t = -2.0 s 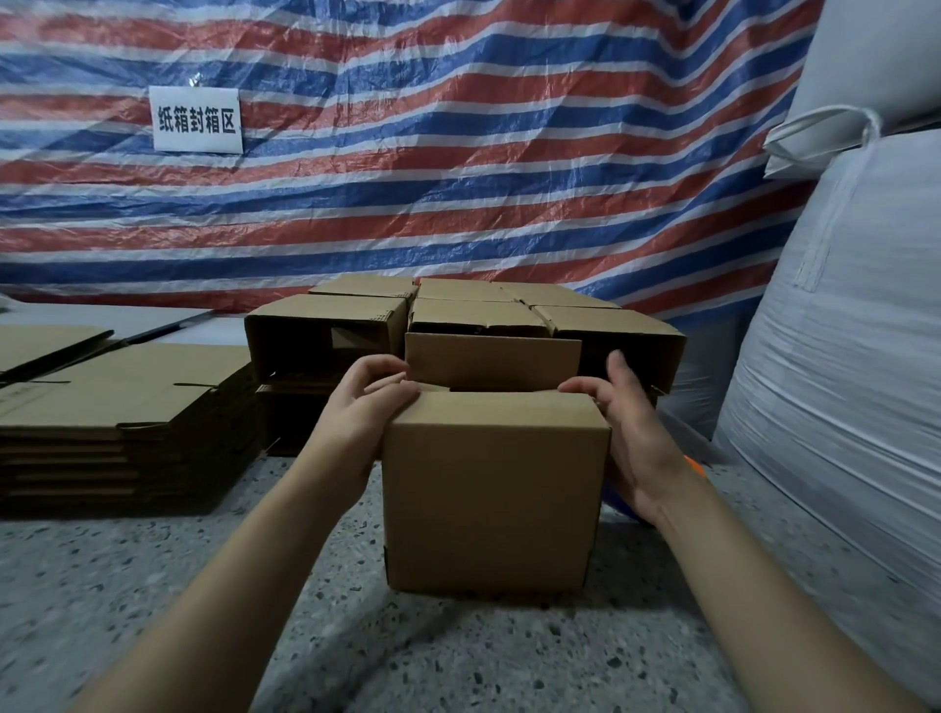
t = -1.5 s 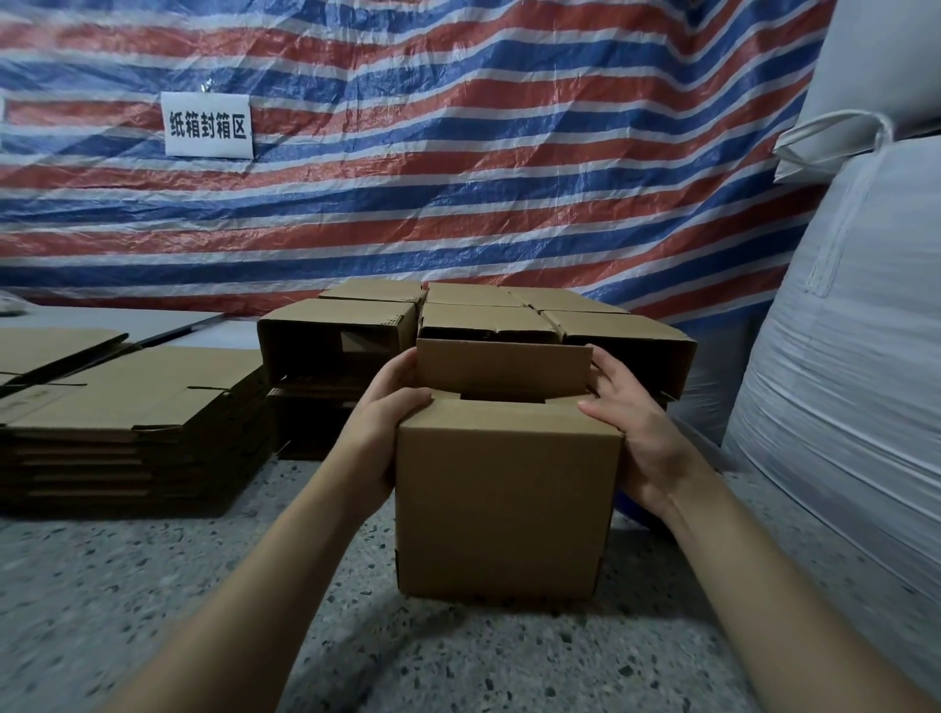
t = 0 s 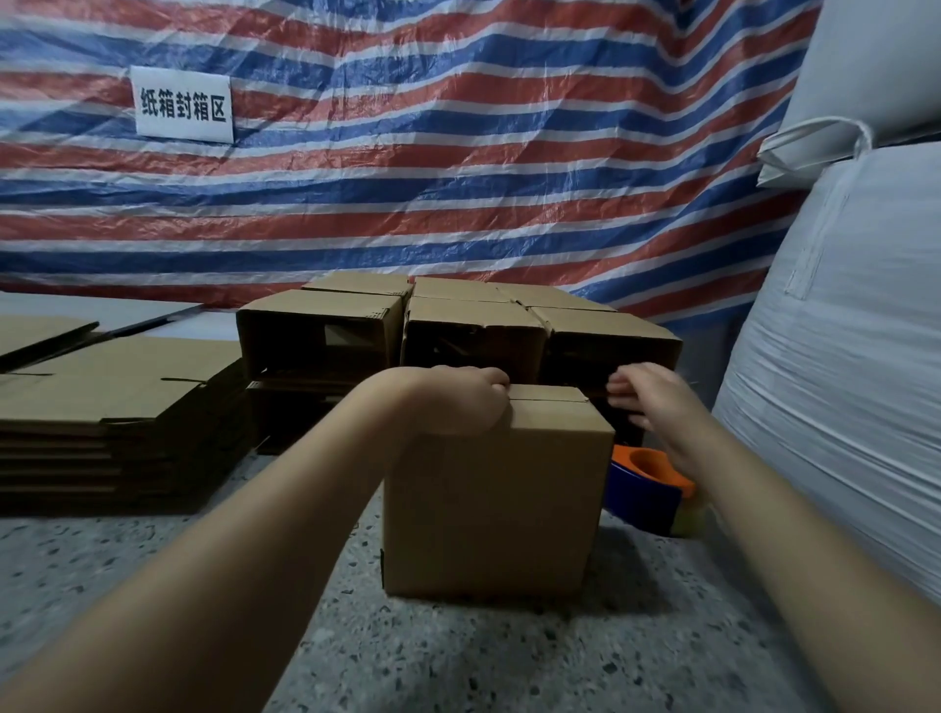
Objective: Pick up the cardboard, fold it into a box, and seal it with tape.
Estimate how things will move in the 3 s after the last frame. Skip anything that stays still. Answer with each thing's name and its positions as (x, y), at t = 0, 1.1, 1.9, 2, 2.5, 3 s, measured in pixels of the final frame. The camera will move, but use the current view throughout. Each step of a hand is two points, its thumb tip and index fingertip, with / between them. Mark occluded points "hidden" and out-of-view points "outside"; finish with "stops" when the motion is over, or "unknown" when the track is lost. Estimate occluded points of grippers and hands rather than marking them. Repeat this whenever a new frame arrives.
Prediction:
blue and orange tape dispenser: (651, 490) (655, 315) (549, 313) (542, 317) (539, 317) (567, 332)
left hand: (503, 383)/(510, 372) (502, 383)/(507, 377) (433, 306)/(468, 339) (392, 276)/(447, 327) (436, 309)/(449, 324) (384, 328)/(395, 342)
right hand: (618, 367)/(602, 379) (676, 252)/(641, 298) (533, 257)/(538, 307) (516, 260)/(528, 311) (510, 260)/(522, 309) (525, 281)/(534, 297)

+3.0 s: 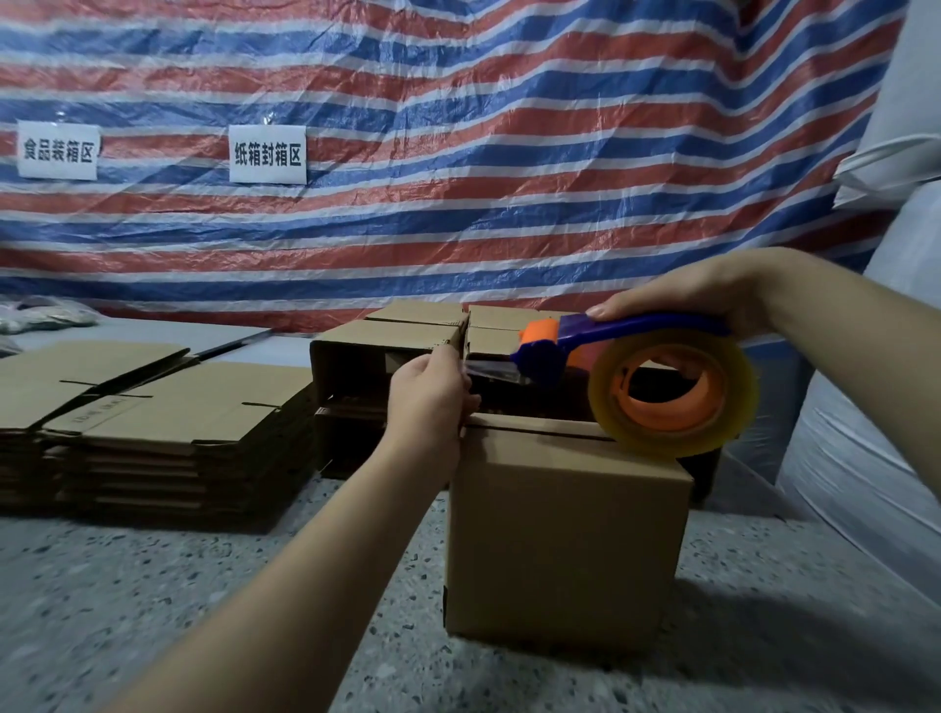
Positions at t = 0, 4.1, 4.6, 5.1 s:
blue and orange tape dispenser: (650, 378) hidden hidden (802, 510)
left hand: (451, 362)/(462, 377) (670, 502)/(606, 449) (674, 496)/(651, 430) (675, 496)/(651, 430)

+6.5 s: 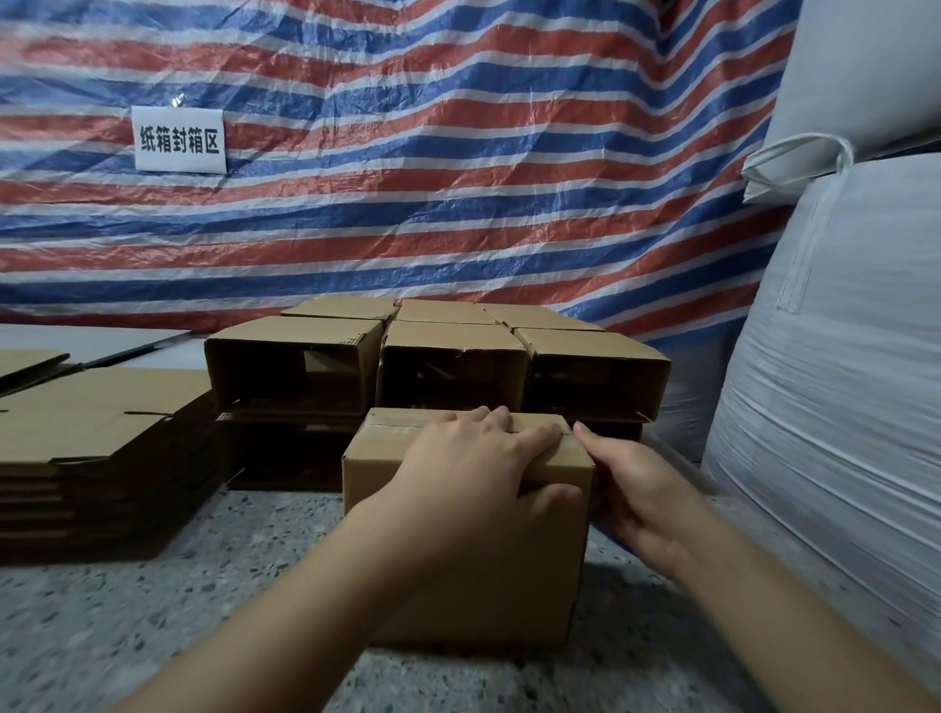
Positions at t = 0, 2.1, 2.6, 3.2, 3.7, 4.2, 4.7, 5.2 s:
brown cardboard box: (470, 529) (436, 560) (440, 502) (369, 210) (361, 244) (355, 276) (345, 273) (345, 273)
left hand: (575, 480)/(558, 414) (360, 463)/(359, 500) (301, 443)/(319, 461) (289, 160)/(308, 191) (311, 217)/(323, 234) (309, 227)/(300, 250) (272, 166)/(276, 200) (183, 291)/(182, 306)
right hand: (570, 426)/(545, 455) (514, 439)/(539, 470) (535, 450)/(526, 443) (423, 179)/(409, 198) (392, 225)/(389, 236) (393, 236)/(401, 258) (409, 182)/(411, 202) (419, 211)/(390, 230)

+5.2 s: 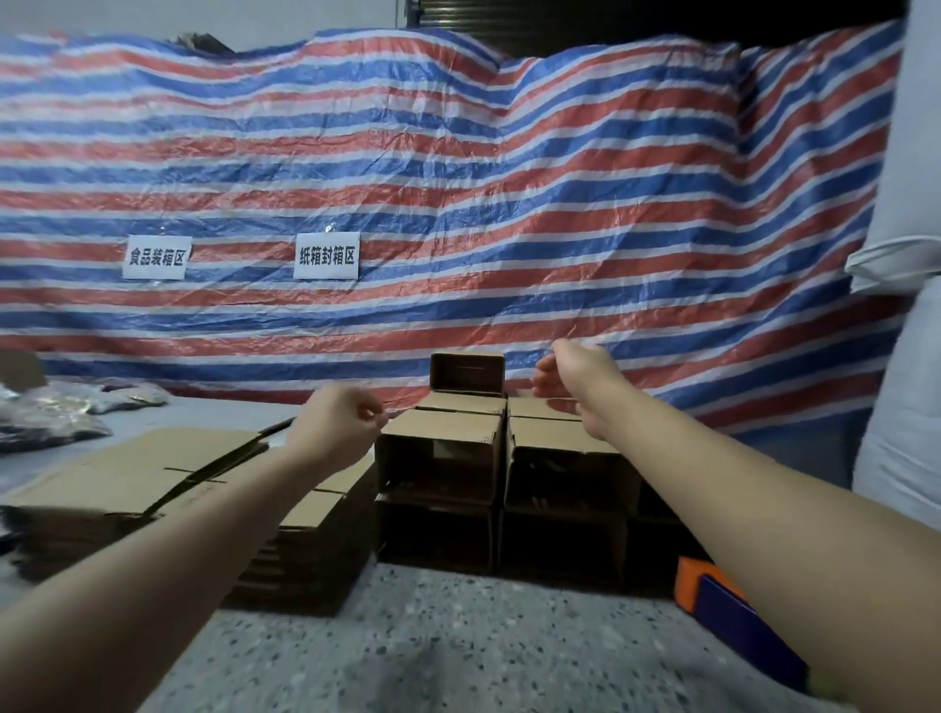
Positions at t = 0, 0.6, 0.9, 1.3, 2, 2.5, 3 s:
brown cardboard box: (309, 492) (268, 488) (261, 497) (267, 401) (543, 382) (551, 527) (549, 583)
left hand: (389, 409)/(385, 418) (345, 519)/(309, 511) (338, 539)/(312, 524) (314, 400)/(313, 398) (484, 299)/(487, 291) (488, 427)/(488, 434) (494, 465)/(494, 493)
right hand: (561, 350)/(540, 366) (529, 398)/(512, 415) (524, 401)/(505, 419) (526, 384)/(509, 406) (715, 232)/(664, 267) (667, 432)/(664, 461) (662, 477)/(667, 494)

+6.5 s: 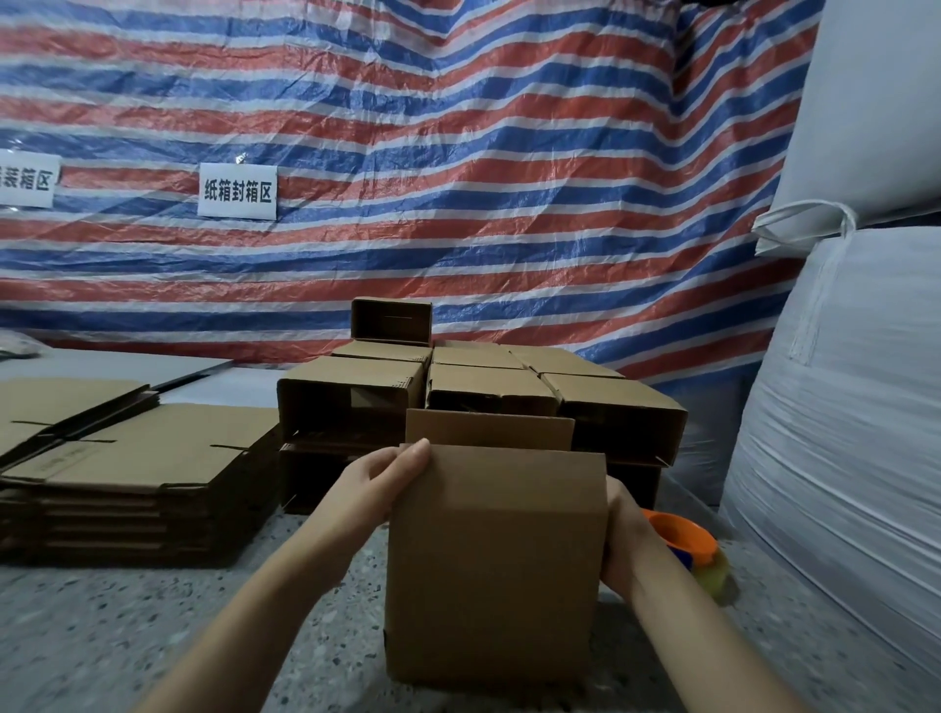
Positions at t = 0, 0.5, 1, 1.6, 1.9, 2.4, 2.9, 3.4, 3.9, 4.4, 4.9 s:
blue and orange tape dispenser: (685, 550) (685, 550) (685, 550) (685, 550) (685, 550) (652, 553) (640, 543) (608, 374) (552, 413) (560, 417) (582, 420)
left hand: (426, 444)/(441, 457) (427, 461)/(404, 411) (423, 461)/(403, 407) (450, 457)/(450, 464) (534, 466)/(534, 466) (523, 466)/(525, 470) (511, 472)/(526, 472) (494, 453)/(523, 459) (421, 370)/(457, 418) (436, 404)/(446, 415) (416, 399)/(418, 426)
right hand: (574, 481)/(559, 494) (584, 441)/(526, 460) (570, 458)/(549, 449) (563, 469)/(550, 476) (562, 469)/(550, 474) (606, 491)/(642, 518) (619, 536)/(648, 557) (622, 315)/(590, 355) (520, 359)/(529, 389) (523, 362)/(529, 385) (533, 371)/(545, 391)

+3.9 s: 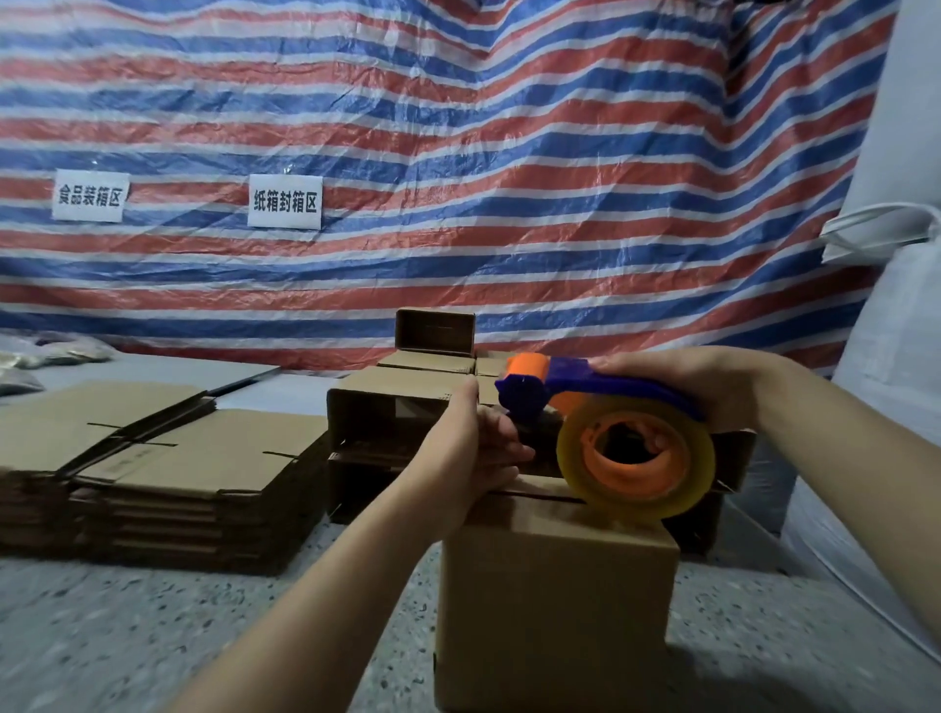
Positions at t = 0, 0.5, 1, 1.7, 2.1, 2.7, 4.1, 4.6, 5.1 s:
blue and orange tape dispenser: (620, 431) (629, 435) (656, 440) (612, 443) (610, 447) (616, 443) (724, 472) (789, 496) (800, 493)
left hand: (473, 380)/(514, 433) (488, 416)/(501, 429) (468, 410)/(470, 440) (436, 475)/(422, 511) (448, 480)/(445, 540) (467, 459)/(465, 497) (599, 552)/(550, 485) (626, 563)/(566, 425) (690, 570)/(635, 476)
right hand: (585, 369)/(589, 403) (588, 373)/(590, 398) (601, 383)/(608, 405) (538, 407)/(569, 418) (534, 409)/(565, 421) (535, 404)/(566, 417) (661, 440)/(677, 450) (714, 456)/(740, 473) (731, 451)/(746, 466)

